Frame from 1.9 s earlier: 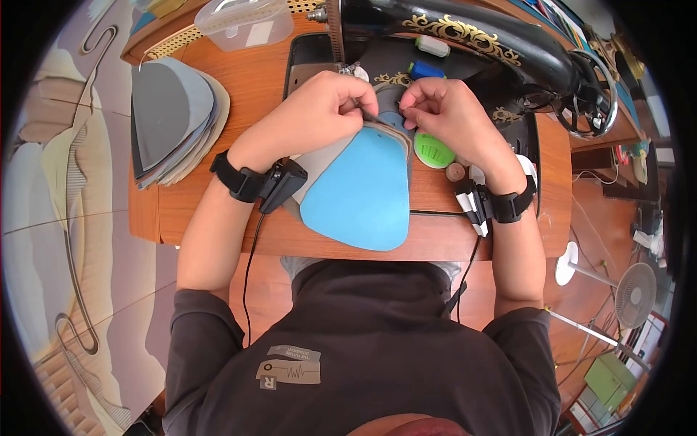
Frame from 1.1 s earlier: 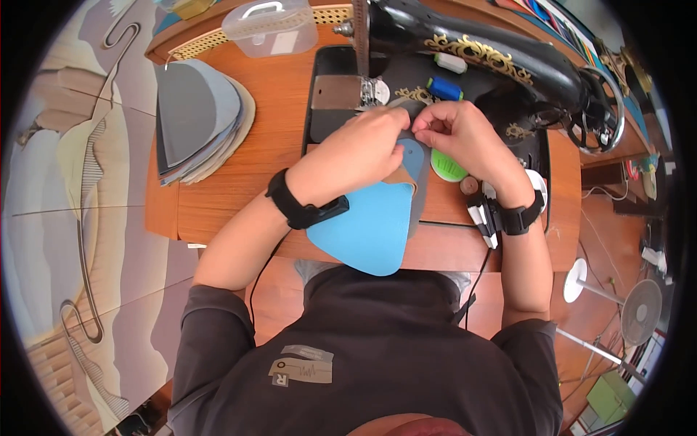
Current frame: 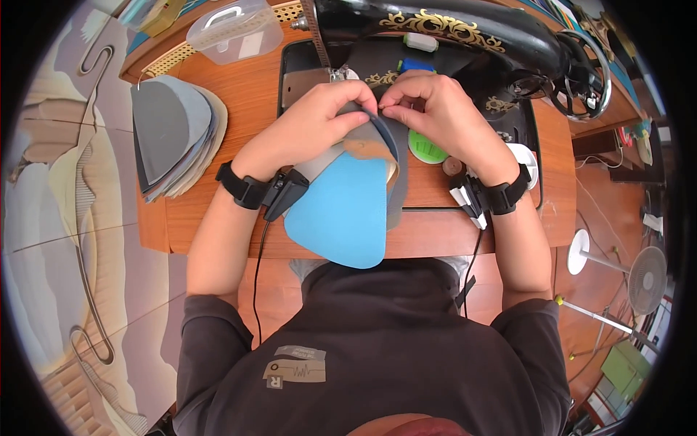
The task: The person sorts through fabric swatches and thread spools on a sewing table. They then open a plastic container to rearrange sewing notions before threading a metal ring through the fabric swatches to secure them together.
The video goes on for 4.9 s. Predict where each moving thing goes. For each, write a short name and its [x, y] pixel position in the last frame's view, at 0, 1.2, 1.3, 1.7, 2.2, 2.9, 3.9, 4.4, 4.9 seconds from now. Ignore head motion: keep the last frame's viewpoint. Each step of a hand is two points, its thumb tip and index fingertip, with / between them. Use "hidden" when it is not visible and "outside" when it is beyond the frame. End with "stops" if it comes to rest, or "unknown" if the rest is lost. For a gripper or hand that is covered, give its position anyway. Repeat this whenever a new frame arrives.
left hand: [364, 118]/[371, 115] [365, 114]/[375, 109] [364, 116]/[376, 111] [365, 117]/[376, 110] [372, 107]/[372, 99] [367, 117]/[375, 110] [377, 112]/[374, 104] [368, 121]/[380, 113] [365, 118]/[373, 111]

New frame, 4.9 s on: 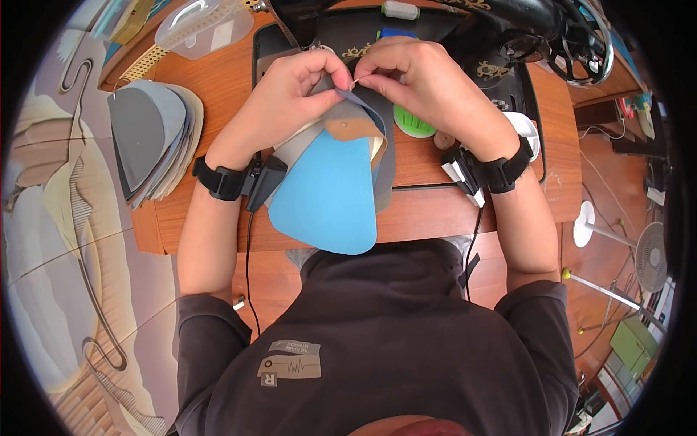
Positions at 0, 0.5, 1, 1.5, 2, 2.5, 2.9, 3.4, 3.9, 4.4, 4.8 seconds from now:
thin cream binding cord: [354, 84] [354, 87] [351, 95] [360, 90] [360, 94] [356, 94] [352, 81] [349, 75] [347, 69] [353, 79] [354, 83]
left hand: [341, 94]/[348, 86] [341, 96]/[347, 86] [348, 90]/[346, 85] [361, 112]/[349, 95] [354, 109]/[348, 100] [345, 103]/[340, 98] [334, 87]/[331, 89] [342, 83]/[336, 82] [337, 90]/[335, 80] [331, 91]/[333, 83] [329, 92]/[336, 86]
right hand: [370, 79]/[366, 71] [370, 83]/[369, 75] [367, 87]/[364, 78] [371, 91]/[369, 83] [375, 94]/[373, 86] [367, 80]/[369, 73] [381, 69]/[382, 59] [364, 78]/[364, 71] [362, 74]/[358, 69] [367, 73]/[362, 64] [370, 81]/[363, 71]

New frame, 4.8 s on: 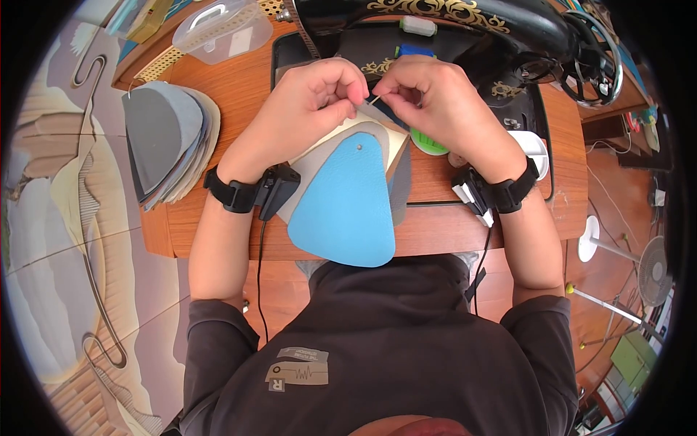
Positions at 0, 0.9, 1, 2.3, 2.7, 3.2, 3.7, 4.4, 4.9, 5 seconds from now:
thin cream binding cord: [375, 99] [376, 99] [376, 100] [378, 89] [376, 87] [382, 81] [384, 85] [384, 88] stops
left hand: [350, 107]/[358, 102] [369, 112]/[360, 101] [370, 112]/[361, 100] [366, 95]/[370, 92] [371, 108]/[372, 100] [369, 119]/[369, 108] [378, 121]/[382, 116] [361, 86]/[361, 93] [357, 85]/[356, 94] [356, 84]/[355, 94]
right hand: [390, 98]/[384, 88] [386, 100]/[384, 92] [385, 101]/[384, 92] [387, 94]/[380, 81] [389, 90]/[391, 86] [391, 85]/[397, 84] stops

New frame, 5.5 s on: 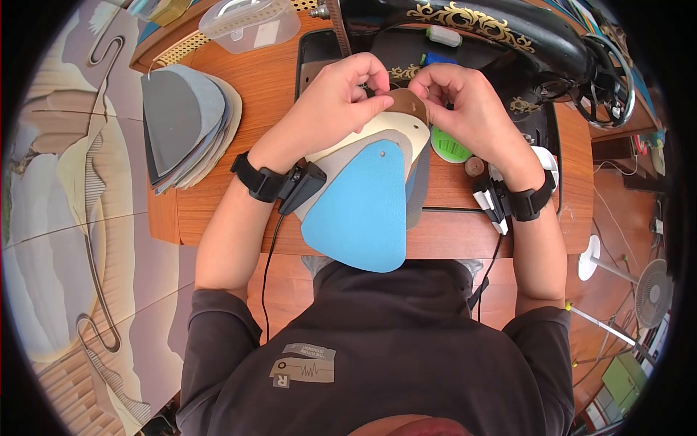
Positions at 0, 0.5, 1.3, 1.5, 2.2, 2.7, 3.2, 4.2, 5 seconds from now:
left hand: [391, 101]/[388, 93] [397, 123]/[396, 113] [398, 126]/[403, 111] [397, 123]/[405, 109] [391, 124]/[399, 111] [388, 113]/[390, 108] [398, 108]/[402, 98] [404, 110]/[406, 101] [403, 109]/[414, 103]
right hand: [418, 103]/[420, 99] [428, 102]/[424, 94] [425, 116]/[426, 105] [427, 111]/[428, 101] [434, 108]/[435, 101] [439, 109]/[439, 102] [426, 101]/[427, 100] [417, 93]/[413, 97] [415, 111]/[413, 106]

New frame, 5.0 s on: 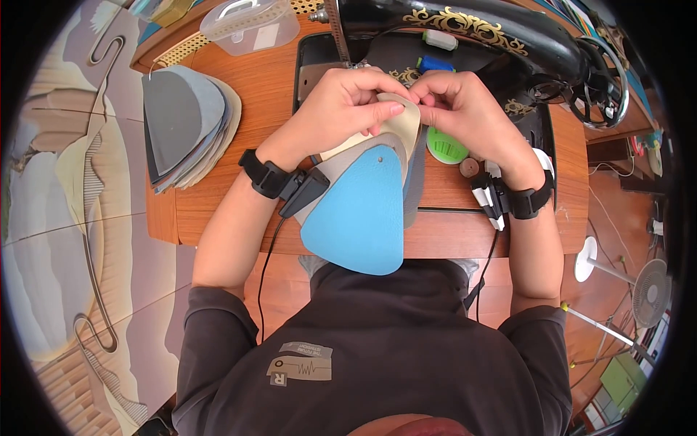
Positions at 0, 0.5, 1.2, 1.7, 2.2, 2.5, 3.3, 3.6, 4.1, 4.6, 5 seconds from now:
stack of fabric swatches with bright blue top: [359, 191] [359, 190] [358, 191] [359, 191] [359, 192] [359, 193] [357, 194] [359, 193] [361, 194] [366, 174] [365, 177]
thin cream binding cord: hidden [409, 94] [406, 92] [396, 96] [401, 106] [407, 111] [399, 107] [402, 104] [404, 96] [402, 104] [403, 108]
left hand: [398, 111]/[409, 105] [389, 87]/[402, 93] [384, 86]/[395, 93] [388, 94]/[394, 94] [394, 121]/[381, 116] [392, 123]/[376, 117] [389, 115]/[393, 120] [397, 106]/[401, 109] [379, 149]/[378, 130] [380, 113]/[380, 109] [383, 116]/[387, 112]
right hand: [410, 113]/[408, 108] [413, 101]/[413, 99] [417, 97]/[415, 97] [414, 103]/[411, 101] [411, 108]/[412, 105] [420, 108]/[418, 107] [405, 113]/[406, 97] [411, 106]/[409, 98] [410, 99]/[415, 97] [411, 102]/[413, 97] [417, 107]/[414, 102]

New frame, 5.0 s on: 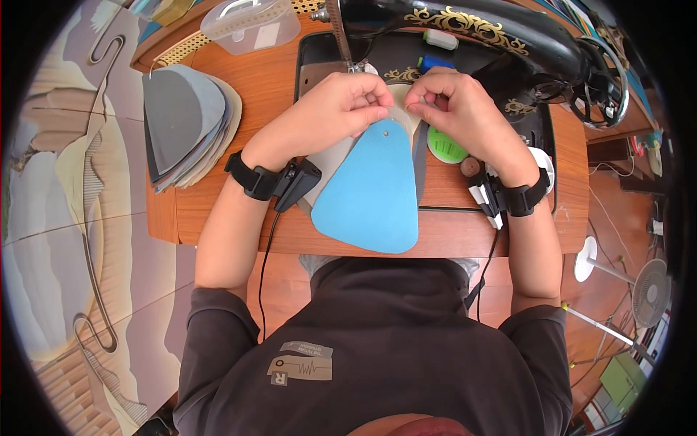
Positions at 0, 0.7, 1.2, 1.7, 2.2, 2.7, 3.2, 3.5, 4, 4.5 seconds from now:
stack of fabric swatches with bright blue top: [366, 177] [364, 183] [365, 184] [367, 182] [366, 184] [365, 183] [365, 185] [366, 186] stops
left hand: [384, 115]/[388, 111] [388, 118]/[391, 108] [392, 118]/[397, 103] [388, 108]/[395, 103] [389, 108]/[395, 106] [390, 103]/[395, 103] [385, 101]/[393, 101] [388, 103]/[395, 100] [389, 101]/[391, 103] [379, 115]/[389, 108]

